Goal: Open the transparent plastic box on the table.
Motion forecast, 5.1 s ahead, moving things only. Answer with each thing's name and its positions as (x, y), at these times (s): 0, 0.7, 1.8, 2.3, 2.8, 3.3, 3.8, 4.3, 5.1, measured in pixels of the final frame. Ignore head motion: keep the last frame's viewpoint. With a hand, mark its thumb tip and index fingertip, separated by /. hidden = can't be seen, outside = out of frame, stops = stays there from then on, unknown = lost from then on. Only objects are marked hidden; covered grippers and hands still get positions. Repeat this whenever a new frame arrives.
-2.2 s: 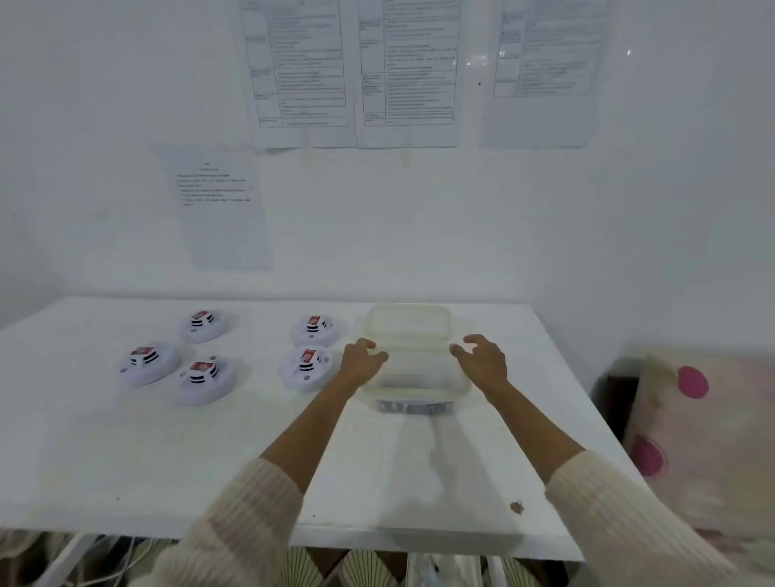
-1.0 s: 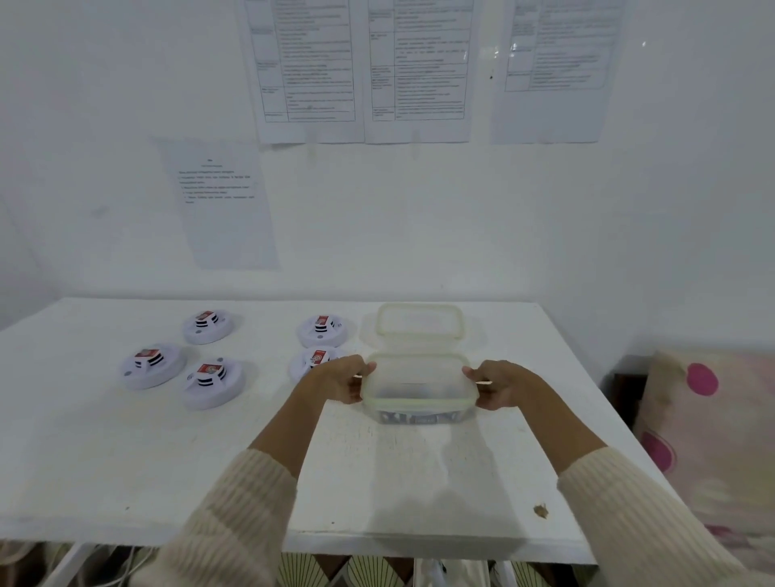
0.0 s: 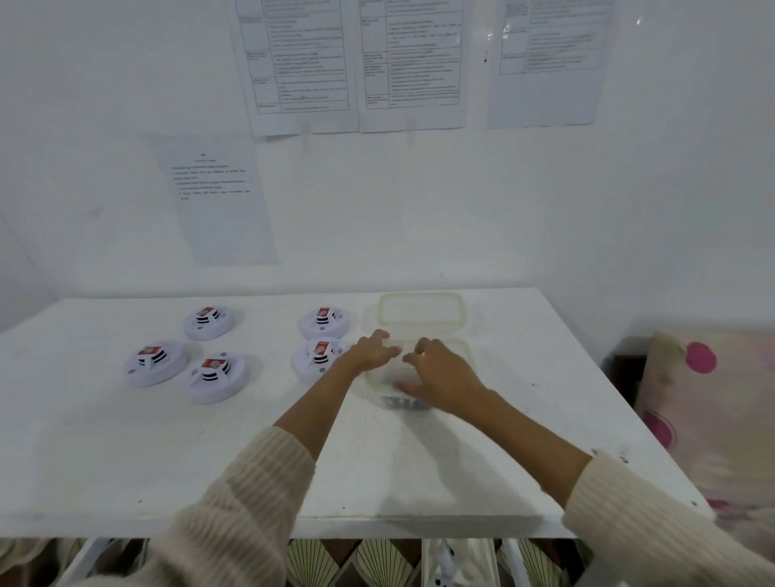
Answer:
clear plastic box of batteries: (409, 397) (397, 399) (402, 390) (416, 378) (421, 387) (417, 368) (425, 374) (416, 384) (416, 386)
green-rimmed clear lid: (420, 366) (426, 366) (421, 355) (428, 317) (483, 314) (473, 390) (425, 403) (413, 412) (416, 416)
left hand: (399, 350)/(385, 342) (398, 343)/(403, 333) (367, 316)/(377, 324) (375, 347)/(381, 350) (366, 360)/(375, 353) (374, 347)/(372, 336) (377, 353)/(378, 350) (369, 362)/(367, 354) (370, 362)/(376, 353)
right hand: (396, 380)/(406, 354) (411, 395)/(433, 384) (419, 365)/(401, 340) (437, 299)/(414, 290) (499, 292)/(490, 281) (501, 403)/(535, 391) (441, 398)/(473, 407) (451, 384)/(451, 409) (464, 367)/(467, 347)

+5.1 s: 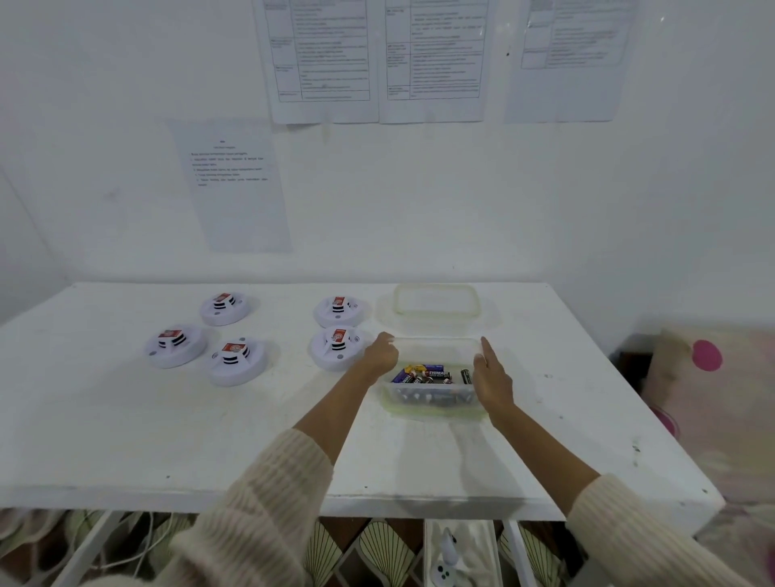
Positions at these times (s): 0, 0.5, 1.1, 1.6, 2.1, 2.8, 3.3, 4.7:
clear plastic box: (436, 316) (436, 316) (436, 316) (434, 315) (426, 318) (424, 320) (419, 320) (424, 312)
left hand: (388, 350)/(392, 342) (383, 355)/(394, 337) (385, 300)/(387, 302) (400, 282)/(397, 286) (395, 297)/(388, 305) (389, 299)/(383, 302) (393, 295)/(388, 297) (402, 293)/(386, 300)
right hand: (482, 356)/(484, 337) (474, 354)/(473, 335) (468, 302)/(469, 289) (459, 285)/(461, 276) (446, 291)/(461, 303) (442, 294)/(457, 306) (411, 332)/(408, 292) (414, 311)/(389, 290)

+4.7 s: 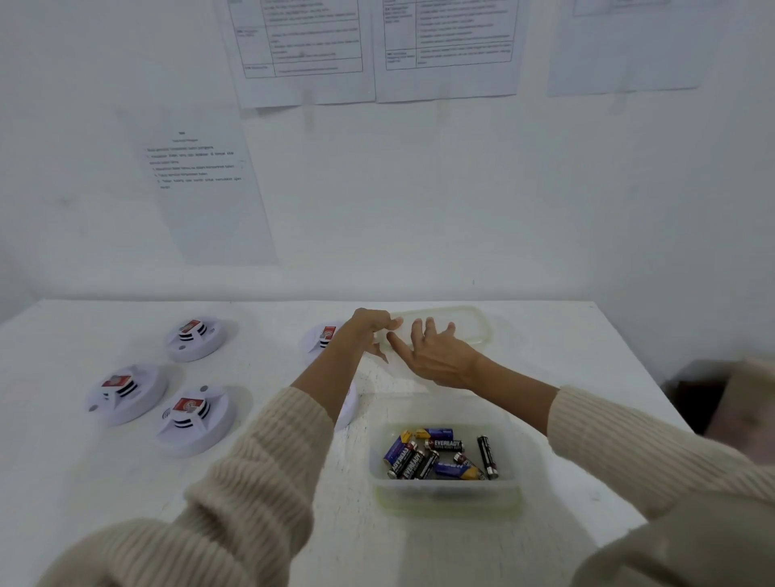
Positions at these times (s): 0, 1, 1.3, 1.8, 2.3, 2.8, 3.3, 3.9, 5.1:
clear plastic box: (436, 346) (425, 344) (432, 336) (430, 329) (425, 295) (440, 337) (438, 342) stops
green-rimmed clear lid: (438, 328) (431, 319) (428, 294) (465, 280) (462, 332) (445, 355) (436, 358) (431, 362) (431, 362)
left hand: (406, 325)/(387, 331) (380, 290)/(386, 319) (372, 316)/(389, 313) (376, 313)/(385, 293) (379, 308)/(382, 298) (390, 329)/(386, 320) (391, 326)/(381, 309) (384, 332)/(380, 308) (386, 335)/(390, 308)
right hand: (422, 351)/(389, 324) (430, 319)/(403, 301) (440, 287)/(415, 272) (479, 263)/(466, 246) (497, 332)/(501, 331) (498, 328)/(511, 346) (497, 330)/(494, 367) (465, 330)/(480, 306) (475, 336)/(481, 307)

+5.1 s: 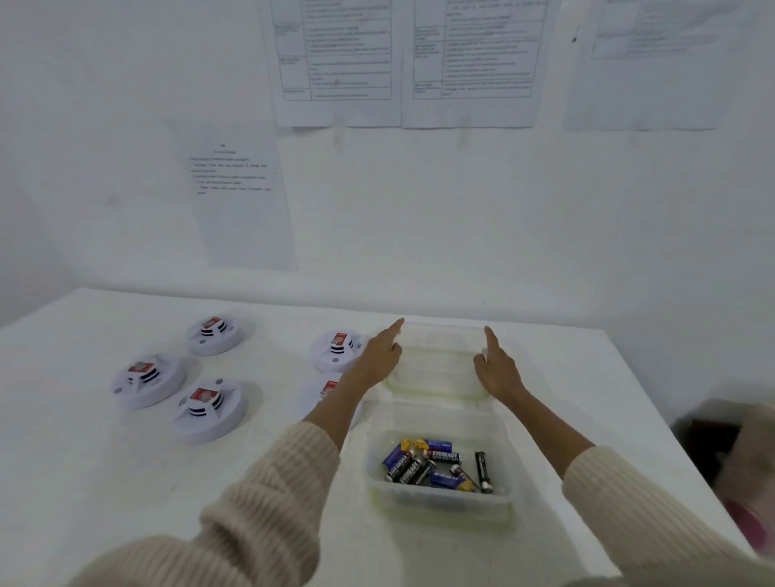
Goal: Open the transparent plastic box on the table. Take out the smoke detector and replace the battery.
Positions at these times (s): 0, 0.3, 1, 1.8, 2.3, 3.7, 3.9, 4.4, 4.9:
white round smoke detector: (214, 334) (214, 334) (214, 334) (214, 334) (215, 333) (184, 273) (176, 276) (178, 285) (160, 295)
white detector cover plate: hidden hidden hidden hidden hidden (220, 279) (214, 281) (214, 287) (264, 329)
left hand: (394, 346)/(400, 320) (392, 345)/(401, 318) (325, 308)/(338, 288) (193, 319)/(201, 307) (203, 321)/(215, 317) (170, 253)/(203, 259) (165, 258)/(196, 260) (172, 266)/(200, 271) (143, 278)/(179, 281)
right hand: (480, 354)/(489, 326) (485, 355)/(490, 325) (380, 299)/(387, 278) (225, 323)/(247, 306) (215, 340)/(246, 315) (179, 280)/(211, 258) (170, 283)/(202, 256) (172, 297)/(197, 264) (226, 332)/(262, 320)

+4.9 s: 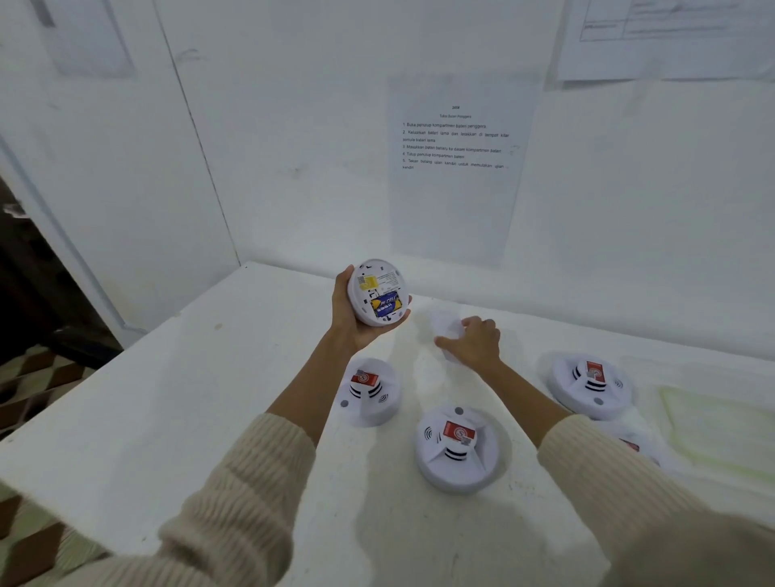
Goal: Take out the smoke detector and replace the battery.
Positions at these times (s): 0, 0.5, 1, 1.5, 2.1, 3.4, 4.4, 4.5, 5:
white round smoke detector: (378, 293) (391, 299) (537, 307) (730, 359) (754, 356) (755, 333) (765, 355) (769, 349) (762, 358)
white detector cover plate: (448, 330) (444, 345) stops
blue and yellow battery: (387, 309) (400, 315) (529, 319) (675, 363) (704, 362) (725, 417) stops
blue and yellow battery: (384, 299) (398, 306) (552, 318) (763, 374) outside outside outside outside outside
left hand: (356, 269)/(393, 276) (372, 276)/(407, 282) (506, 277)/(554, 286) (687, 321)/(741, 333) (713, 315)/(759, 333) (728, 300)/(752, 312) (747, 295)/outside outside (767, 310)/(727, 327)
right hand: (433, 338)/(464, 325) (437, 354)/(462, 331) (565, 332)/(572, 305) (751, 377)/(750, 345) (743, 373)/(774, 335) (773, 332)/(739, 343) (759, 388)/(770, 293) (762, 382)/outside (755, 328)/(770, 322)

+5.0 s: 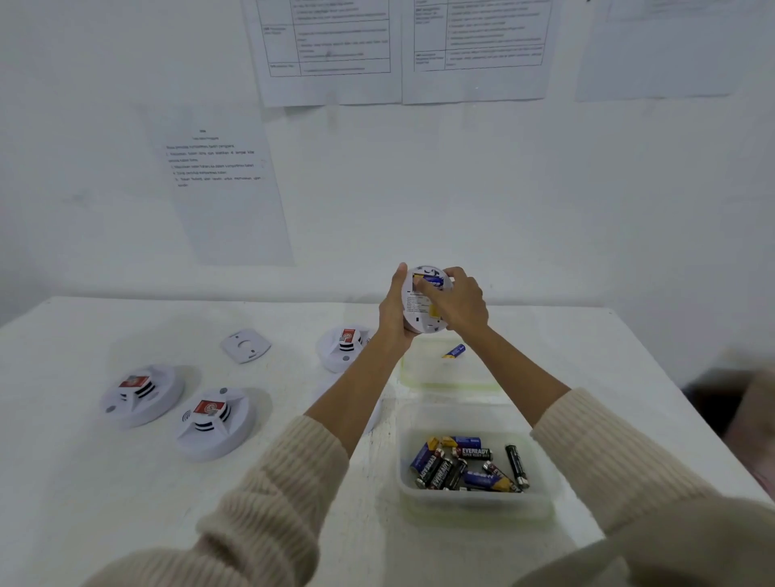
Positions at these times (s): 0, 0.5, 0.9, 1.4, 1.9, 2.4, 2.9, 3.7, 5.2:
white round smoke detector: (426, 299) (429, 305) (422, 300) (420, 301) (426, 298) (441, 345) (415, 398) (417, 408) (408, 390)
blue and yellow battery: (430, 281) (435, 282) (430, 290) (441, 347) (419, 361) hidden hidden hidden hidden
blue AA battery: hidden hidden hidden hidden hidden hidden hidden (474, 454) (456, 382)
left hand: (414, 264)/(427, 283) (422, 273)/(431, 287) (413, 268)/(422, 280) (411, 270)/(422, 283) (407, 265)/(424, 277) (426, 310)/(451, 324) (396, 357)/(422, 367) (398, 367)/(424, 375) (382, 353)/(415, 365)
right hand: (416, 278)/(440, 274) (417, 281)/(438, 280) (421, 303)/(430, 270) (432, 340)/(436, 270) (432, 311)/(443, 264) (451, 352)/(450, 303) (475, 441)/(463, 431) (483, 460)/(470, 458) (463, 385)/(442, 376)

